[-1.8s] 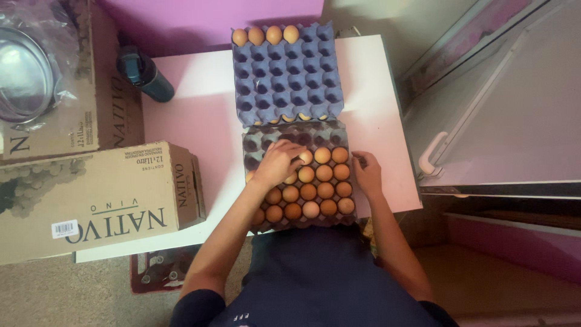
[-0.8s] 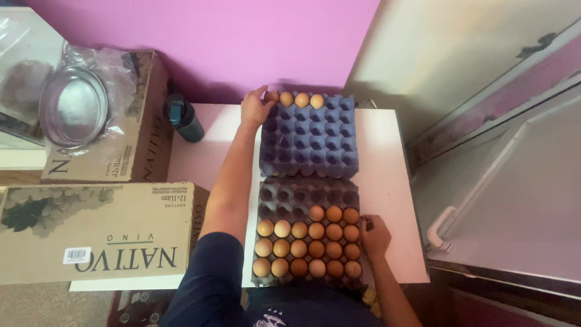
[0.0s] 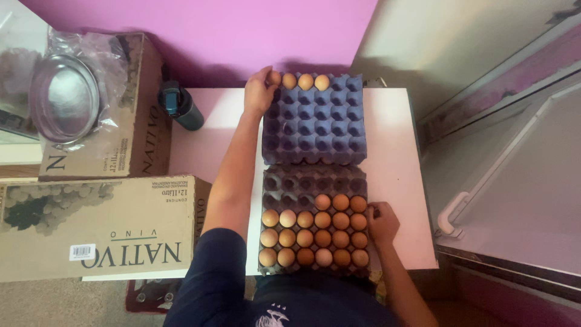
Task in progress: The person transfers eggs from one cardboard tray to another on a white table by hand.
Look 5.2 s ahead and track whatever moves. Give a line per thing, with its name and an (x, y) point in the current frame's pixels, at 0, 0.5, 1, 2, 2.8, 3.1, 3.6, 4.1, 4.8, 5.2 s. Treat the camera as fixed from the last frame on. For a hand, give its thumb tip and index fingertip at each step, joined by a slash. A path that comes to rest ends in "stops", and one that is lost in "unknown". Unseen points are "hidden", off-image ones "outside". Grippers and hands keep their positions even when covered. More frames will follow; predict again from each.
brown egg: (274, 78) (277, 125) (299, 190) (305, 200) stops
left hand: (276, 87)/(271, 66) (279, 133)/(272, 117) (301, 200)/(301, 179) (302, 210)/(308, 195) (297, 208)/(308, 196) (300, 209)/(307, 195) (307, 162)/(307, 152) (291, 90)/(283, 72) (293, 87)/(288, 65) (291, 93)/(284, 79)

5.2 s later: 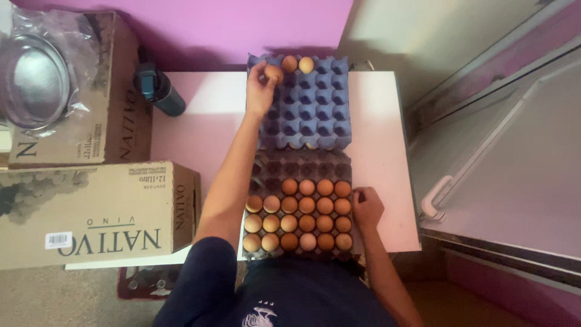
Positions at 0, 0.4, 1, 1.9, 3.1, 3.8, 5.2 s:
brown egg: (273, 74) (271, 113) (266, 166) (274, 187) hidden (272, 189) (272, 189)
left hand: (274, 78)/(266, 62) (266, 108)/(268, 103) (275, 174)/(263, 152) (278, 194)/(273, 182) (293, 198)/(285, 182) (285, 82)/(278, 67) (279, 58)/(287, 57)

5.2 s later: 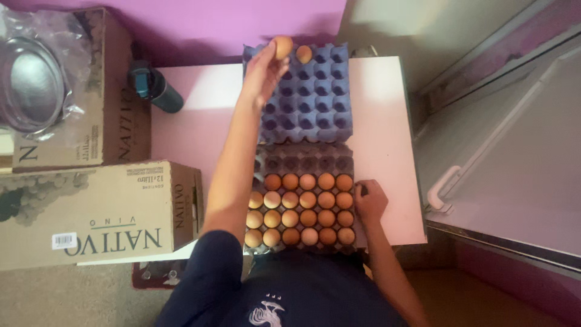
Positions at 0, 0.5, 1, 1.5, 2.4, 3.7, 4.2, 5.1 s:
brown egg: (281, 46) (250, 148) (243, 177) (249, 178) stops
light brown egg: (304, 55) (304, 55) (304, 55) (304, 55) (304, 55) (304, 55) (325, 60) (346, 159)
left hand: (273, 45)/(283, 44) (251, 153)/(248, 136) (230, 177)/(245, 173) (255, 188)/(247, 169) (225, 194)/(226, 187) (222, 196)/(220, 191) stops
right hand: (360, 185)/(357, 184) (358, 185)/(358, 183) (358, 184)/(358, 182) (358, 183)/(358, 182) (359, 183)/(357, 182) (304, 63)/(298, 47) (320, 68)/(329, 43) (342, 168)/(345, 150)

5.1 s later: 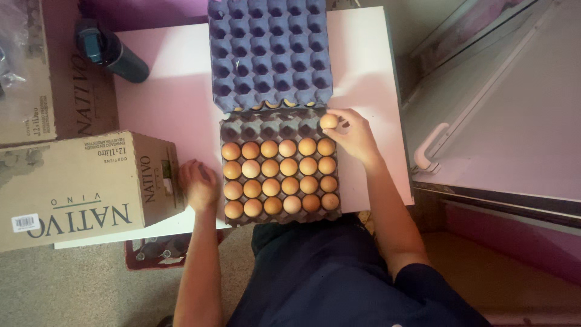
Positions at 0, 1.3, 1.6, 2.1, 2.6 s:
right hand: (324, 131)/(327, 111) (320, 130)/(325, 116) (320, 130)/(325, 116) (323, 75)/(331, 72) (329, 64)/(330, 66)

